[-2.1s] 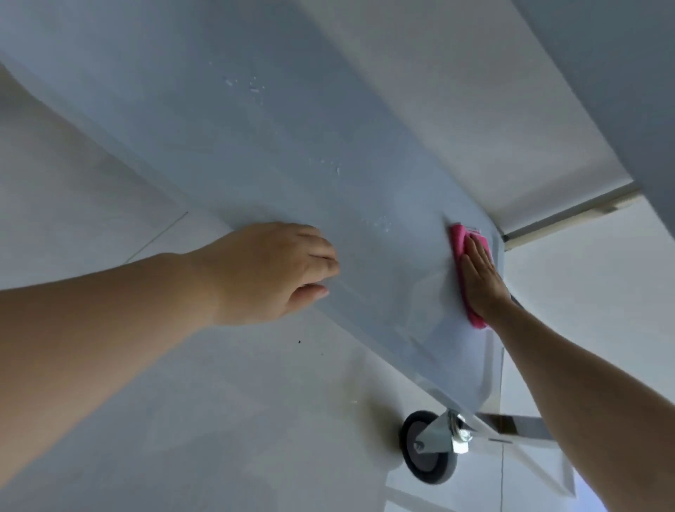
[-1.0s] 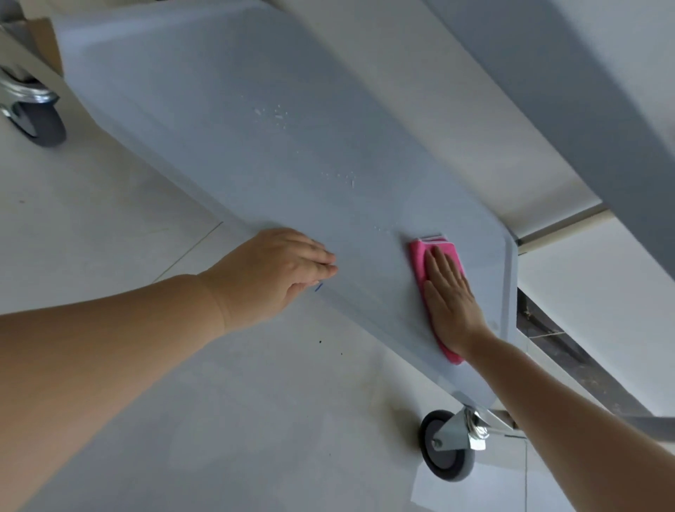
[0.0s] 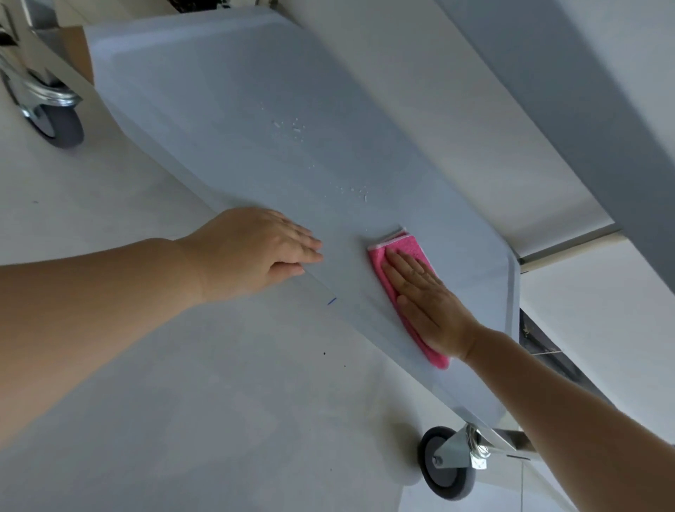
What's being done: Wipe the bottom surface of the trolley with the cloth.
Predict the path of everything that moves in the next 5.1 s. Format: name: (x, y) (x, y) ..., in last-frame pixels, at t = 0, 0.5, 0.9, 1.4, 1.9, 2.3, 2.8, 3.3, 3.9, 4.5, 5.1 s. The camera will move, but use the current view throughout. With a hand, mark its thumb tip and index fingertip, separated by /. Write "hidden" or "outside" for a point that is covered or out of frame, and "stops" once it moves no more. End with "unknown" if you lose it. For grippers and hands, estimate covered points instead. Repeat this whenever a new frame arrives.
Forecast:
pink cloth: (408, 292) (447, 232) (457, 220) (401, 235) (361, 275) (325, 242) (393, 188) (415, 174) (290, 186) (236, 169) (352, 113)
left hand: (301, 267)/(319, 253) (303, 258)/(330, 250) (302, 252)/(329, 248) (303, 254)/(327, 232) (278, 233)/(296, 190) (234, 182)/(252, 173) (216, 179)/(242, 155) (173, 149)/(208, 139) (178, 148)/(222, 139) (150, 118)/(181, 102) (146, 118)/(173, 104)
right hand: (399, 292)/(385, 257) (436, 219)/(437, 198) (442, 205)/(448, 188) (386, 220)/(388, 193) (345, 259)/(344, 220) (310, 237)/(299, 199) (382, 169)/(379, 149) (396, 158)/(400, 143) (266, 170)/(267, 130) (220, 158)/(216, 116) (339, 136)/(341, 95)

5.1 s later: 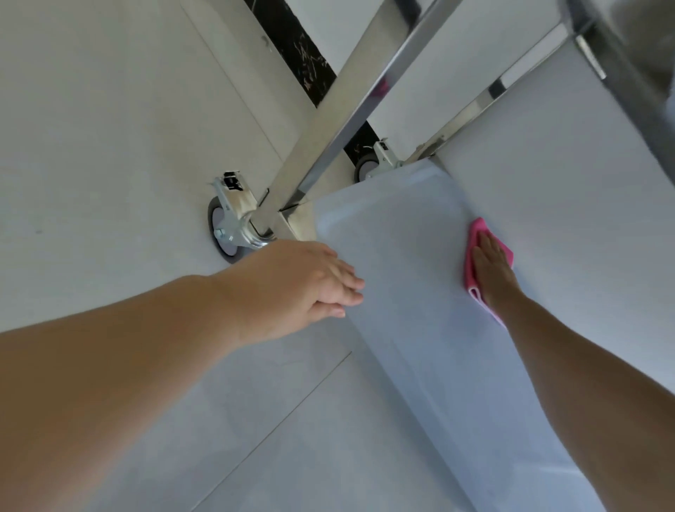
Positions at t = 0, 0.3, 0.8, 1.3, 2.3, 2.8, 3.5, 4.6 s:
pink cloth: (487, 266) (489, 256) (414, 268) (379, 299) (438, 191) (381, 212) (329, 278) outside
left hand: (350, 301)/(373, 285) (353, 299)/(375, 282) (343, 305)/(350, 254) (321, 281)/(331, 259) (311, 288)/(322, 280) (315, 269)/(333, 262) (144, 266)/(186, 276) outside
right hand: (468, 283)/(478, 245) (468, 274)/(478, 238) (390, 261)/(399, 223) (359, 285)/(359, 237) (419, 199)/(432, 162) (351, 232)/(360, 171) (319, 290)/(312, 203) (477, 104)/(441, 0)

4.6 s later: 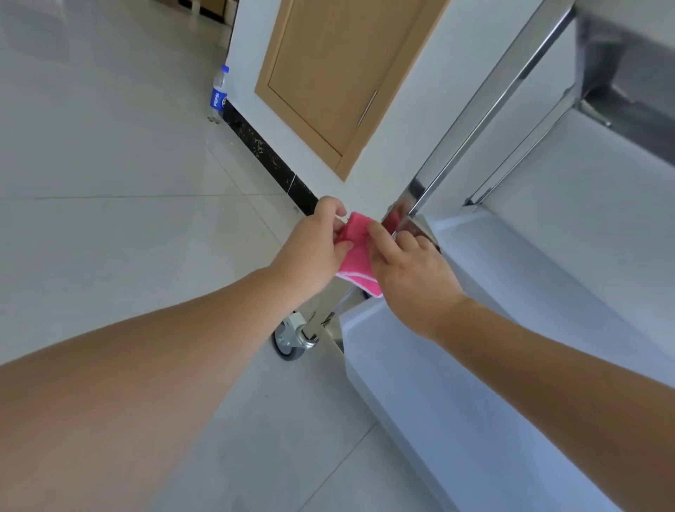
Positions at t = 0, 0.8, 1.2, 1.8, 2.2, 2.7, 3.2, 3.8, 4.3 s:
pink cloth: (361, 253) (348, 256) (324, 292) (308, 316) (335, 345) (389, 418) (453, 505) outside outside
left hand: (348, 237)/(346, 209) (259, 324)/(279, 323) (253, 366)/(273, 366) (269, 399)/(290, 403) (287, 436)/(302, 443) (345, 475)/(325, 466) outside outside outside
right hand: (398, 283)/(381, 253) (339, 291)/(329, 258) (317, 324)/(316, 305) (312, 344)/(305, 316) (341, 385)/(330, 352) (398, 468)/(383, 430) outside outside outside

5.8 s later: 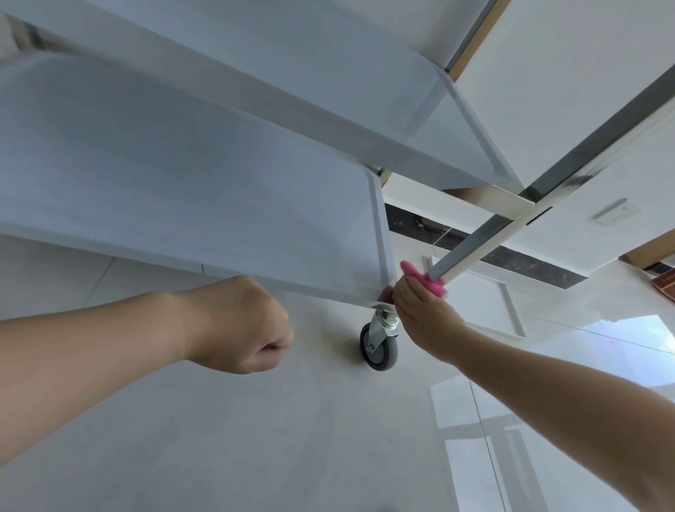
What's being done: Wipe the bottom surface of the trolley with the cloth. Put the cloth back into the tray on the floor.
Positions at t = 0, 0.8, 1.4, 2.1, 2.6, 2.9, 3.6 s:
pink cloth: (422, 280) outside hidden hidden outside outside outside
left hand: (282, 344)/(256, 339) (538, 10)/outside unknown
right hand: (409, 306)/(404, 285) (673, 31)/(559, 32) unknown

